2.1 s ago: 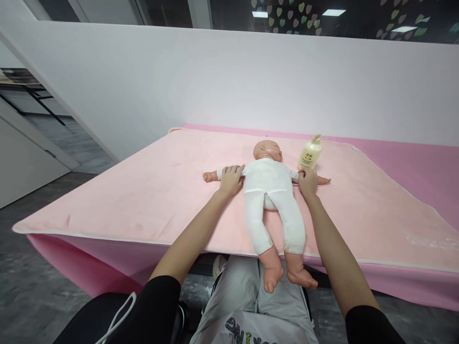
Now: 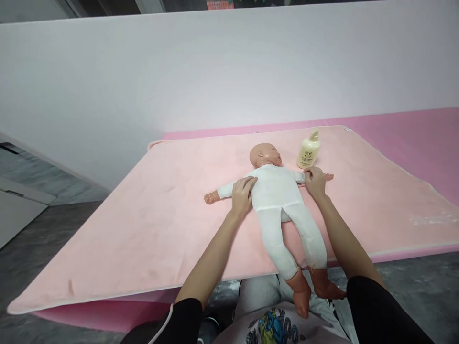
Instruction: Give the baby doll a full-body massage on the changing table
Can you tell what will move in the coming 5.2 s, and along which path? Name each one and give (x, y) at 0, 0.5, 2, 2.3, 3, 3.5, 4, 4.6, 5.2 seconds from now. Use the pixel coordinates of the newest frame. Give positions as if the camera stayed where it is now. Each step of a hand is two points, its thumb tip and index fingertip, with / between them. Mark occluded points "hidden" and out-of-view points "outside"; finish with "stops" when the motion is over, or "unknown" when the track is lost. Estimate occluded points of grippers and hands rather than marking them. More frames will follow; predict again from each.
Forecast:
left hand: (251, 188)/(257, 178) (265, 160)/(271, 155) (262, 151)/(259, 145) (257, 151)/(262, 143) (257, 151)/(262, 143) (261, 151)/(262, 143) (262, 150)/(260, 142) (256, 152)/(262, 142) (254, 151)/(260, 144)
right hand: (309, 173)/(303, 174) (290, 158)/(287, 157) (266, 149)/(266, 144) (267, 147)/(264, 143) (269, 149)/(265, 144) (267, 149)/(265, 144) (267, 149)/(266, 144) (270, 151)/(267, 144) (272, 153)/(268, 145)

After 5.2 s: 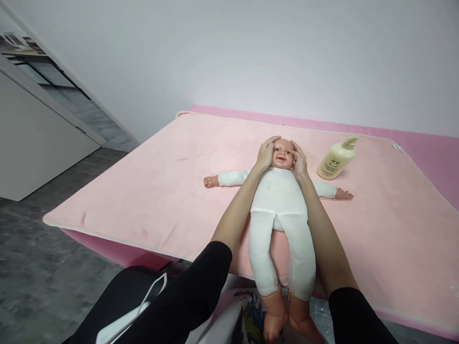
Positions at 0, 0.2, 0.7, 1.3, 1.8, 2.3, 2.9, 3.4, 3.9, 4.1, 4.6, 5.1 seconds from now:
left hand: (272, 144)/(281, 138) (272, 145)/(281, 138) (272, 145)/(281, 138) (278, 145)/(281, 138) (273, 146)/(282, 138) (272, 145)/(281, 138) (281, 154)/(281, 138) (279, 170)/(281, 139) (279, 167)/(281, 140) (277, 164)/(279, 141) (282, 165)/(279, 140) (281, 162)/(278, 141)
right hand: (291, 152)/(289, 142) (291, 151)/(289, 142) (292, 149)/(289, 141) (287, 148)/(289, 142) (289, 147)/(289, 142) (293, 150)/(289, 143) (291, 144)/(288, 140) (278, 165)/(291, 140) (281, 166)/(288, 141) (284, 164)/(287, 142) (279, 165)/(287, 142) (281, 161)/(288, 141)

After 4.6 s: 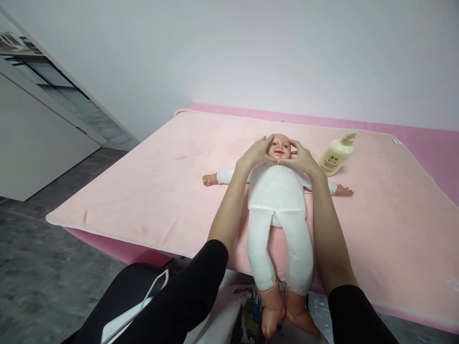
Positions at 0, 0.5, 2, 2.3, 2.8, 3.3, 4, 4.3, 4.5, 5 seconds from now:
left hand: (281, 162)/(277, 137) (279, 159)/(276, 138) (277, 158)/(274, 137) (273, 158)/(275, 138) (273, 156)/(276, 137) (272, 157)/(275, 137) (272, 155)/(276, 137) (272, 156)/(276, 137) (270, 154)/(276, 138) (268, 152)/(274, 138)
right hand: (277, 162)/(285, 138) (279, 158)/(287, 138) (282, 158)/(289, 138) (285, 159)/(288, 139) (288, 159)/(289, 141) stops

